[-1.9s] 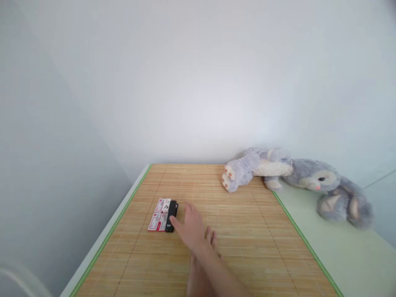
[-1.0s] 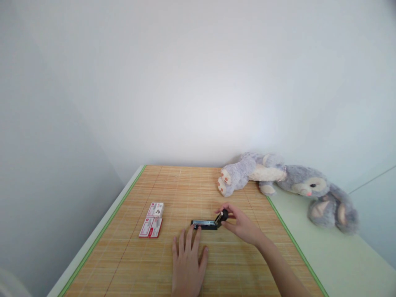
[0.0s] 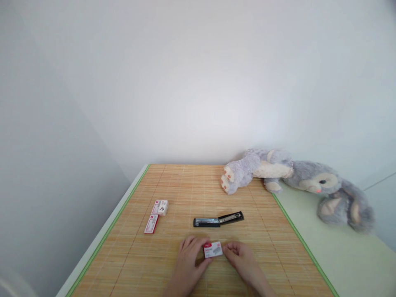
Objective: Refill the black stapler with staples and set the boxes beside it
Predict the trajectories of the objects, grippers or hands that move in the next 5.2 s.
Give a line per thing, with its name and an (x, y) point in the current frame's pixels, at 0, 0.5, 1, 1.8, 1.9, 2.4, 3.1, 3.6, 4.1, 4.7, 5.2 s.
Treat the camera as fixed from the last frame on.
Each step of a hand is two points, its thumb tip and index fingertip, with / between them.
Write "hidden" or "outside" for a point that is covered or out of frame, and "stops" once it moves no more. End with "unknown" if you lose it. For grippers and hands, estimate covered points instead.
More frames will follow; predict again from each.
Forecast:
black stapler: (217, 220) (217, 220) (217, 220) (217, 220) (217, 220) (217, 220) (218, 227) (218, 227) (219, 228) (210, 230) (234, 229)
red and grey staple box: (213, 249) (218, 246) (209, 247) (220, 246) (221, 246) (215, 248) (215, 248) (215, 248) (215, 248) (215, 248) (213, 241)
strip of staples: hidden hidden hidden hidden hidden (216, 246) (205, 230) hidden hidden hidden hidden
left hand: (209, 262)/(211, 243) (205, 257)/(207, 239) (203, 257)/(205, 236) (201, 258)/(203, 239) (203, 257)/(205, 243) (196, 230)/(195, 219) (204, 239)/(204, 227) (204, 239)/(204, 228) (203, 239)/(204, 228) (201, 238)/(203, 226) (206, 255)/(221, 230)
right hand: (222, 245)/(223, 255) (225, 242)/(227, 252) (215, 244)/(214, 248) (233, 253)/(229, 240) (234, 254)/(227, 240) (218, 252)/(213, 248) (208, 231)/(205, 233) (211, 230)/(209, 228) (229, 235)/(226, 238) (215, 236)/(211, 229) (231, 226)/(231, 222)

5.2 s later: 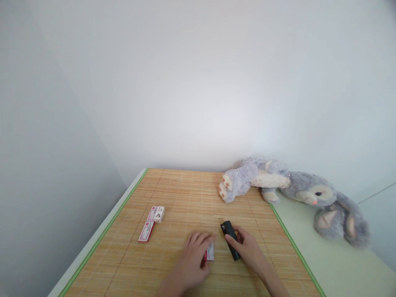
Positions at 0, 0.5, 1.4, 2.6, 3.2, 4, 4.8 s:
black stapler: (231, 239) (211, 237) stops
red and grey staple box: (210, 252) (202, 246) hidden hidden hidden hidden hidden
red and white staple box: (146, 232) (146, 232) (198, 242) (204, 244) hidden hidden hidden
red and white staple box: (152, 214) (152, 214) (152, 214) (179, 247) (204, 243) stops
small white printed box: (159, 214) (159, 214) (159, 214) (159, 214) (159, 214) (193, 215) (203, 224)
left hand: (202, 267)/(219, 240) (195, 261)/(204, 228) (201, 247)/(196, 233) (172, 260)/(178, 235) (202, 252)/(204, 228) (199, 215)/(198, 212) (196, 222)/(196, 217)
right hand: (228, 236)/(229, 231) (211, 237)/(210, 229) (219, 238)/(215, 231) (219, 240)/(214, 233) (219, 241)/(214, 233) (213, 249)/(219, 227) (209, 258)/(221, 231)

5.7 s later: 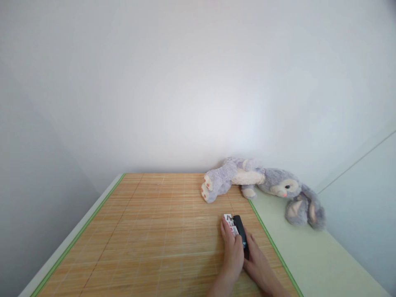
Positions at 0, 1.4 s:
left hand: (237, 238)/(224, 219) (232, 251)/(231, 223)

